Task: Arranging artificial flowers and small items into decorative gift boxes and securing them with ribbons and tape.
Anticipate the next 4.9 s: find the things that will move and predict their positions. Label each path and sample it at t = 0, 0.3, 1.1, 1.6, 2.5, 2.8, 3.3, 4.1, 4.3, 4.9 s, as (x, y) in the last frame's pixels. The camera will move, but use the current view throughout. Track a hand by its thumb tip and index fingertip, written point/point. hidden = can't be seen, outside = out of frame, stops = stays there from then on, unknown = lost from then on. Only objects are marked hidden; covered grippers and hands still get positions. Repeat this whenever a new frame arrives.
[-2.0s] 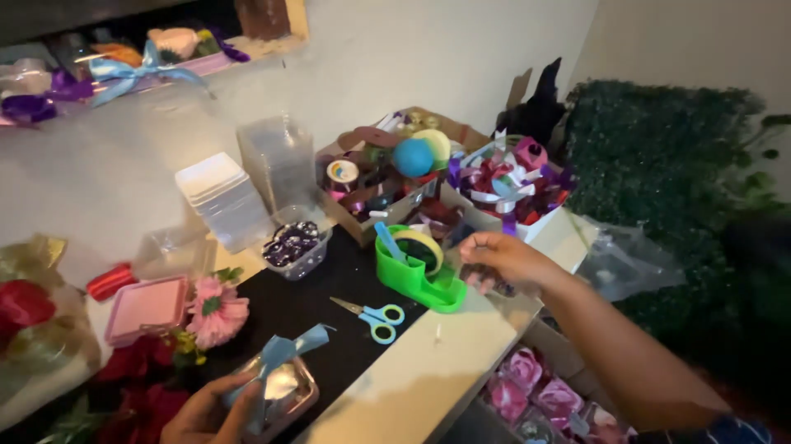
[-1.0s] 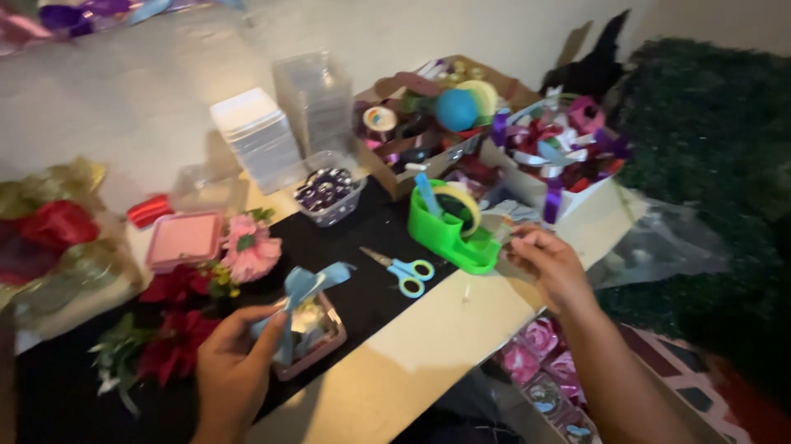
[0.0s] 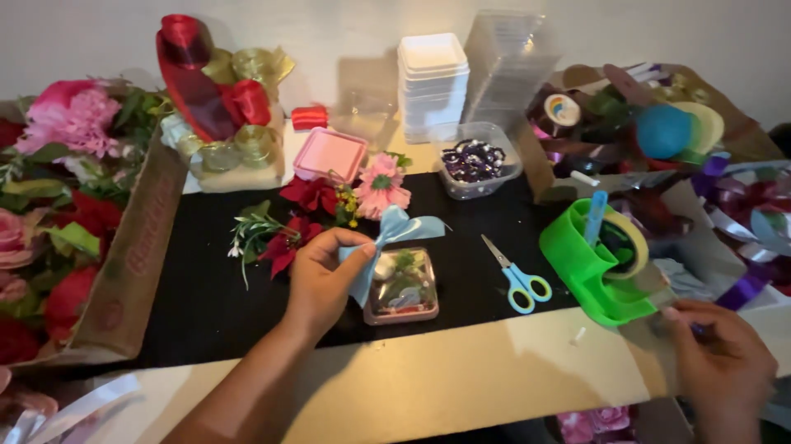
light blue ribbon bow: (391, 231) (399, 233) (421, 265) (427, 272) (428, 294) (400, 313) (386, 330) (406, 293) (411, 293) (414, 296)
clear-lidded gift box with white flower: (402, 284) (402, 284) (402, 284) (402, 284) (402, 284) (402, 284) (400, 276) (405, 256) (404, 260) (409, 261)
piece of clear tape: (659, 294) (661, 293) (419, 291) (419, 286) hidden hidden hidden hidden hidden hidden
left hand: (369, 250)/(368, 249) (376, 252)/(375, 251) (405, 279)/(401, 273) (409, 285)/(408, 279) (410, 300)/(410, 292) (386, 316)/(388, 312) (364, 291)/(379, 270) (378, 278)/(391, 258) (398, 292)/(391, 261) (411, 305)/(391, 257)
right hand: (672, 317)/(675, 321) (676, 314)/(682, 324) (425, 302)/(462, 223) (426, 292)/(464, 229) (437, 305)/(460, 233) (417, 326)/(418, 309) (413, 335)/(414, 321) (430, 306)/(431, 292) stops

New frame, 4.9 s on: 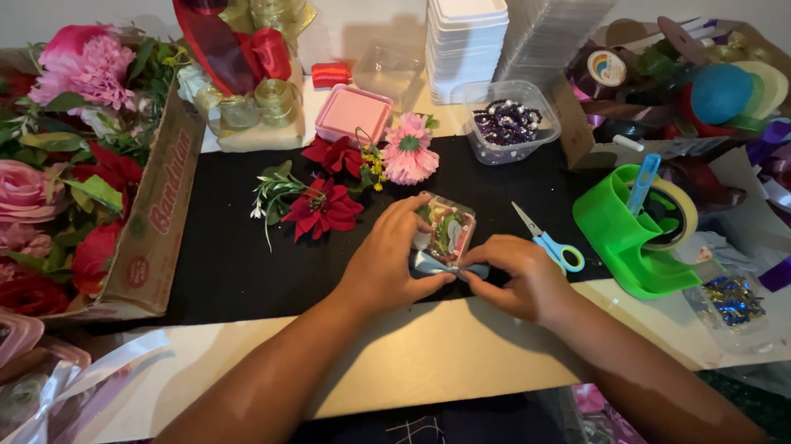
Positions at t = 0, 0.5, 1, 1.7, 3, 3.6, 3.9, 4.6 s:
light blue ribbon bow: (450, 268) (448, 267) (435, 264) (436, 263) (438, 267) (470, 273) (456, 274) (419, 292)
clear-lidded gift box with white flower: (442, 232) (443, 233) (446, 232) (445, 230) (445, 231) (441, 236) (436, 243) (372, 279)
left hand: (446, 278)/(426, 227) (445, 277)/(425, 228) (451, 277)/(435, 216) (451, 284)/(430, 210) (452, 299)/(433, 205) (446, 280)/(421, 200) (413, 273)/(408, 203) (354, 361)/(334, 259)
right hand: (469, 279)/(466, 264) (467, 276)/(467, 260) (452, 265)/(459, 252) (461, 261)/(462, 245) (460, 264)/(476, 198) (490, 255)/(482, 201) (487, 273)/(471, 215) (496, 240)/(485, 195)

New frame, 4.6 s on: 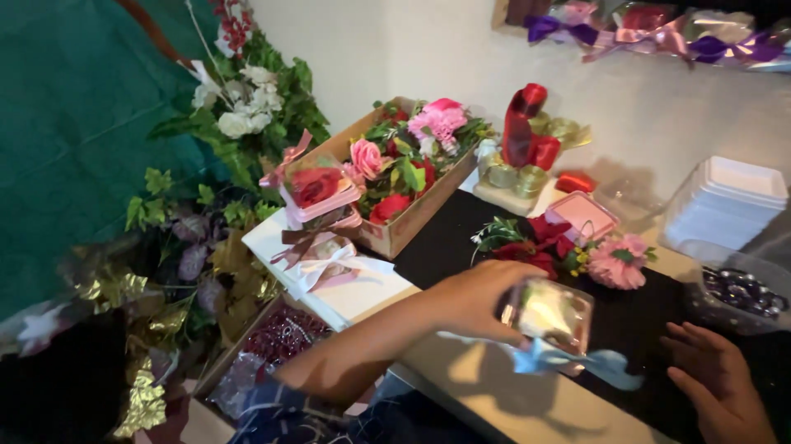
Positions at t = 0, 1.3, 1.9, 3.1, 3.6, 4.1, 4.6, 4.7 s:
light blue ribbon bow: (573, 363) (411, 299) (421, 294) stops
clear-lidded gift box with white flower: (550, 317) (376, 290) (381, 285) stops
pink plastic tray: (581, 216) (581, 216) (581, 216) (581, 216) (584, 231) (602, 214) stops
left hand: (515, 353)/(542, 279) (376, 317)/(364, 284) (616, 338)/(623, 310) (636, 353)/(628, 338) (632, 352)/(629, 339) (635, 351)/(653, 314) (633, 348)/(644, 324) (631, 344)/(644, 323)
right hand: (676, 374)/(687, 328) (664, 376)/(685, 340) (664, 367)/(684, 326) (642, 225)/(634, 220) (559, 213)/(570, 212) (554, 212)/(558, 204) (564, 209)/(572, 205) (570, 200)/(580, 199)

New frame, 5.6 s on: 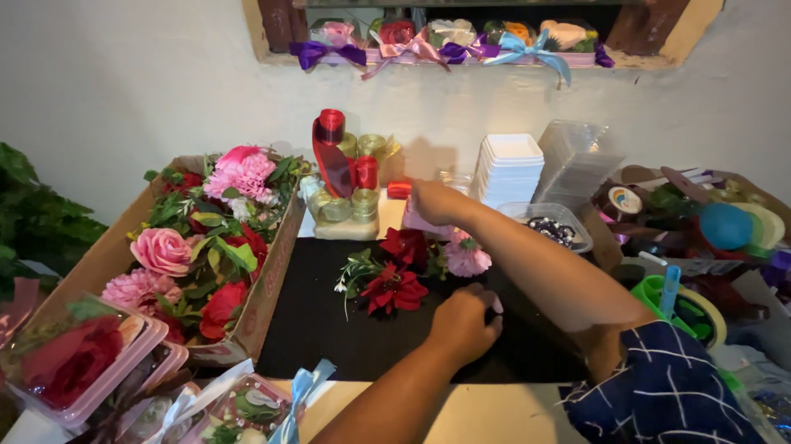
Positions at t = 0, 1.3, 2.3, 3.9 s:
pink plastic tray: (426, 217) (576, 340) (524, 298) hidden
left hand: (498, 322)/(493, 310) (499, 315)/(493, 308) (496, 301)/(488, 284) unknown
right hand: (417, 200)/(407, 188) (605, 336)/(619, 325) (561, 295)/(566, 267) (200, 247)/(155, 236)

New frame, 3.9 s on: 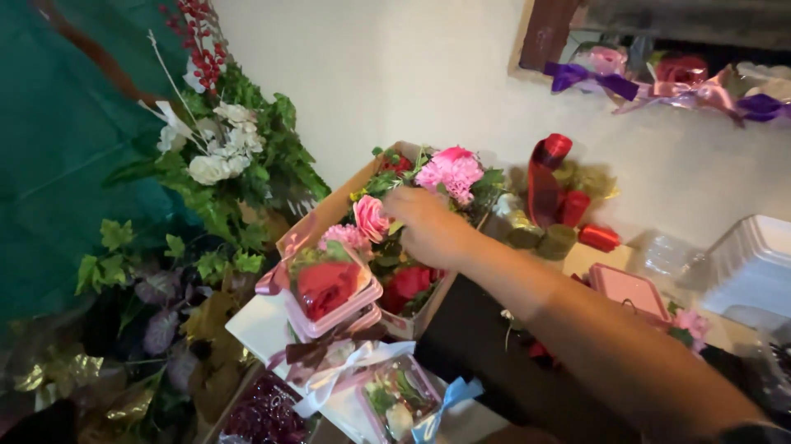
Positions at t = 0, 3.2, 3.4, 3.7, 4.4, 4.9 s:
sprig with yellow buds: hidden (476, 238) (553, 301) (693, 439) (762, 411) (761, 418)
right hand: (409, 237)/(383, 216) (469, 220)/(463, 208) (557, 273)/(551, 259) (695, 419)/(689, 391) outside outside

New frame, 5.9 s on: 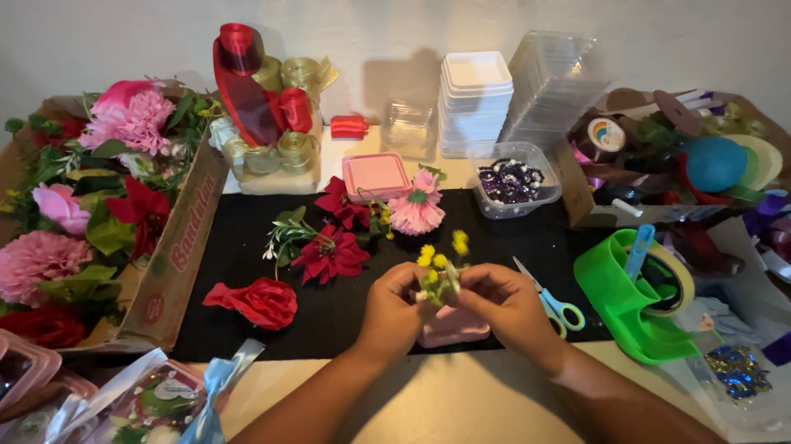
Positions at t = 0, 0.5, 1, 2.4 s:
sprig with yellow buds: (439, 271) (433, 274) (425, 271) (449, 238)
left hand: (443, 295)/(437, 291) (444, 295)/(440, 284) (447, 295)/(442, 281) (444, 289)/(400, 227)
right hand: (462, 294)/(457, 285) (473, 281)/(463, 281) (465, 289)/(458, 281) (484, 266)/(482, 254)

